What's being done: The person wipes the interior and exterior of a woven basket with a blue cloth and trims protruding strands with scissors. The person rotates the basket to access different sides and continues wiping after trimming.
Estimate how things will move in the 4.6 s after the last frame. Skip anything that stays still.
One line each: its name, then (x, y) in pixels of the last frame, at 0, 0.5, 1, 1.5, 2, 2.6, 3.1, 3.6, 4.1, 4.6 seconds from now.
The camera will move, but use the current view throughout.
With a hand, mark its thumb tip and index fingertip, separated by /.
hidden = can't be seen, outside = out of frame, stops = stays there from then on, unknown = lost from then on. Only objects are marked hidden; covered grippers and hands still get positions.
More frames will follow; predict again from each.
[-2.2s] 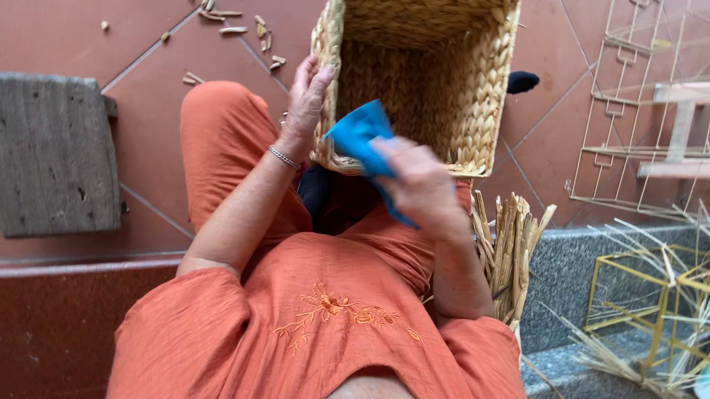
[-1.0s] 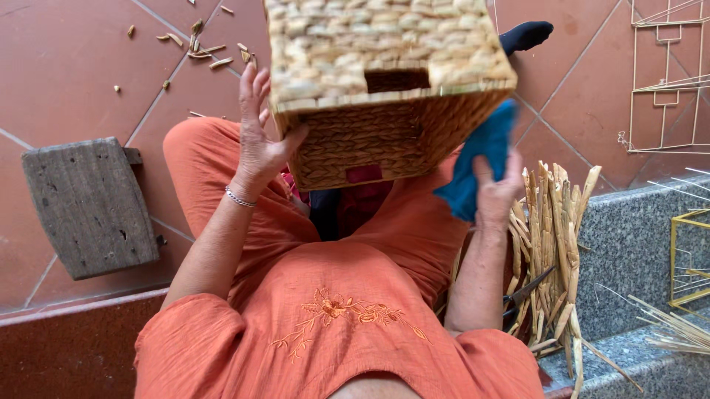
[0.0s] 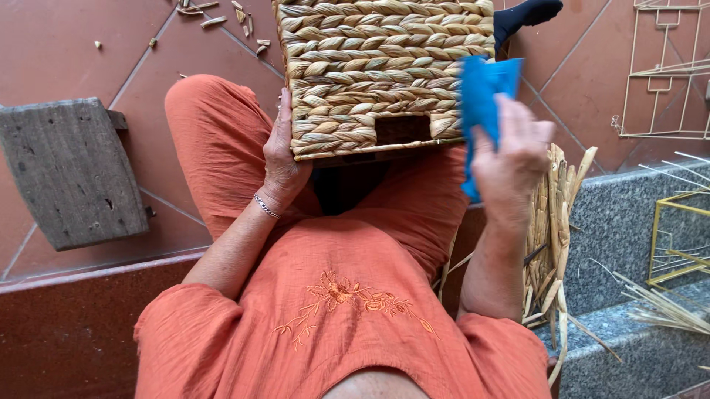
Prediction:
woven straw basket: (383, 67) (390, 54) (378, 74) (384, 73) (406, 100) (385, 88) (393, 91) (402, 98) (394, 92) (388, 86)
blue cloth: (486, 111) (316, 112) (481, 79) (304, 138) (523, 181) (443, 265) (439, 269) stops
black metal scissors: (532, 255) (532, 255) (532, 255) (532, 255) (532, 255) (532, 255) (577, 253) (564, 253) (576, 103) (556, 85)
left hand: (314, 130)/(281, 89) (306, 145)/(284, 102) (308, 145)/(284, 104) (308, 150)/(296, 121) (339, 162)/(331, 122) (436, 139)/(433, 138) (435, 136)/(431, 135) (405, 150)/(415, 129) (372, 132)/(361, 98) (368, 132)/(360, 98)
right hand: (470, 130)/(492, 96) (340, 139)/(325, 104) (470, 88)/(486, 62) (314, 163)/(300, 132) (509, 190)/(539, 171) (450, 264)/(460, 252) (482, 274)/(496, 277) (505, 270)/(520, 280) (438, 199)/(480, 171) (431, 186)/(467, 158)

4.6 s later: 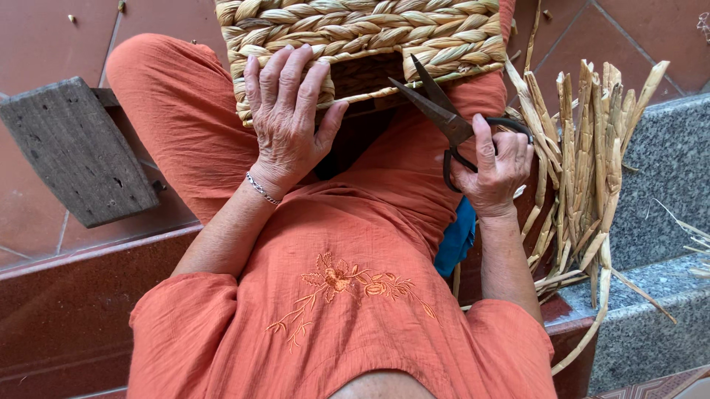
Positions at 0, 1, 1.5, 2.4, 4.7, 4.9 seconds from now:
woven straw basket: (361, 39) (359, 40) (356, 41) (361, 7) hidden hidden
black metal scissors: (458, 130) (468, 133) (469, 128) (467, 98) outside (631, 72)
left hand: (344, 102)/(324, 62) (344, 101)/(323, 63) (340, 101)/(321, 64) (319, 108)/(290, 58) unknown
right hand: (436, 153)/(478, 116) (450, 142)/(484, 107) (460, 138)/(477, 99) (474, 132)/(506, 76) outside (599, 98)/(637, 75)

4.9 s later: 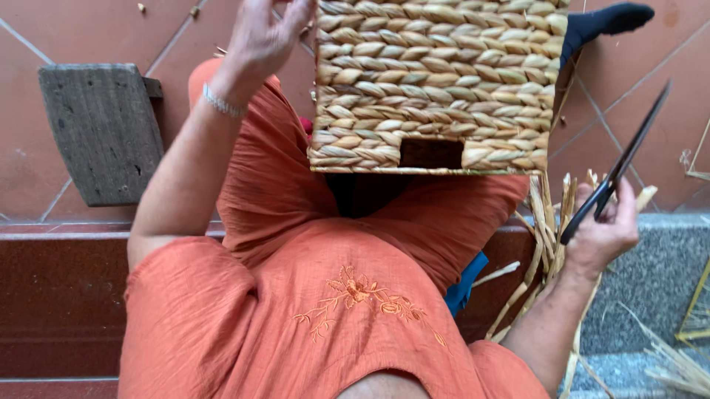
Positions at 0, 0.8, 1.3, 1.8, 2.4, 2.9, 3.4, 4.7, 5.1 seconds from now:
woven straw basket: hidden (434, 102) (438, 76) (445, 42) (451, 34) (449, 40) (443, 45) (428, 40) (431, 36)
blue cloth: (465, 284) (465, 284) (521, 311) (543, 58) (386, 4) outside (585, 10) (439, 79) (432, 62)
black metal scissors: (612, 177) (545, 268) stops
right hand: (579, 190)/(609, 179) (494, 278)/(518, 272) (519, 282)/(529, 281) (536, 47)/outside (401, 30)/outside outside (567, 13)/outside (401, 94)/(406, 69) (407, 79)/(402, 61)

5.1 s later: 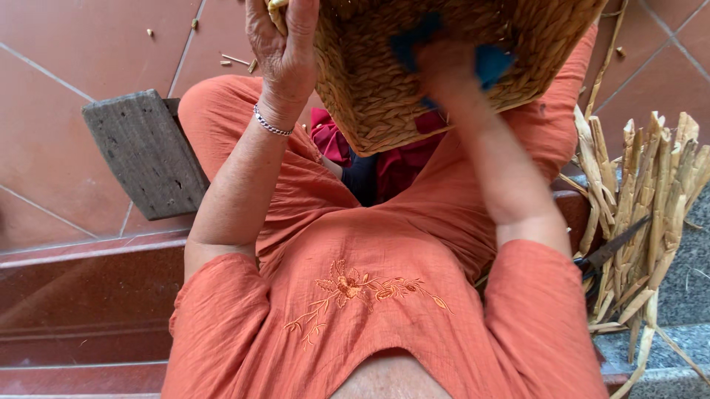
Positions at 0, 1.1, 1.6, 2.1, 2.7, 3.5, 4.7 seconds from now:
woven straw basket: (433, 50) hidden (436, 32) (427, 27) (438, 11) outside outside
blue cloth: (449, 58) (397, 67) (326, 31) (357, 56) (351, 71) (352, 56) outside
right hand: (428, 73)/(420, 54) (373, 66)/(386, 47) outside (352, 32)/(362, 8) (347, 40)/(352, 3) outside outside

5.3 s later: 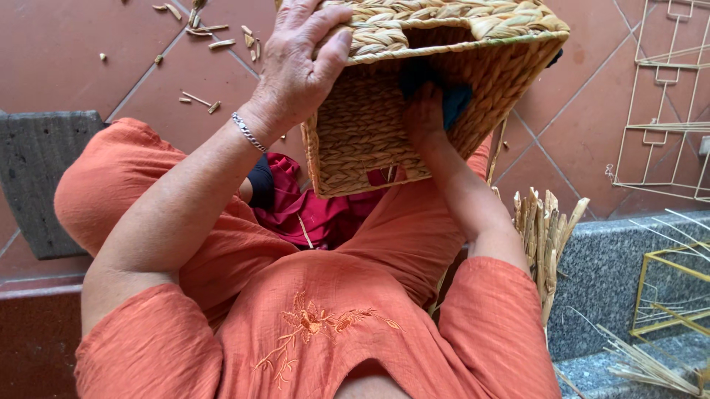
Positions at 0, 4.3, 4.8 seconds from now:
woven straw basket: (422, 78) hidden (374, 143)
blue cloth: (437, 93) (406, 164) (436, 164)
right hand: (410, 109)/(417, 91) (412, 184)/(407, 161) (434, 173)/(447, 148)

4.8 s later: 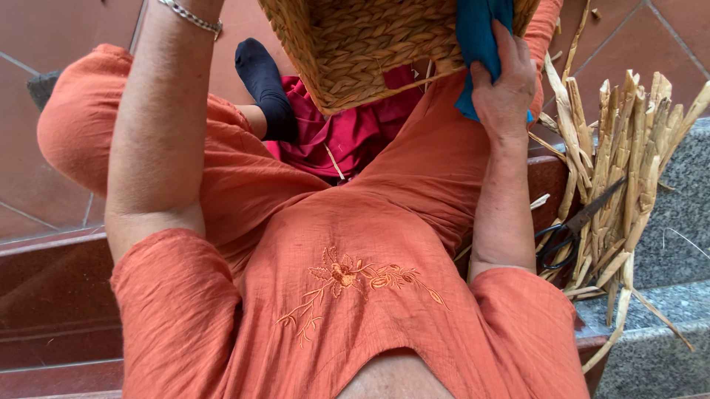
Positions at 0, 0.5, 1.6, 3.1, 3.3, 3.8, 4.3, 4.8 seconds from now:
woven straw basket: (388, 33) (410, 35) (378, 29) outside outside outside outside outside
blue cloth: (481, 50) (491, 59) (493, 57) outside outside outside (392, 43) outside
right hand: (479, 65)/(498, 20) (483, 54)/(512, 17) (487, 54)/(517, 16) outside outside (424, 27)/outside (389, 53)/(396, 16) outside

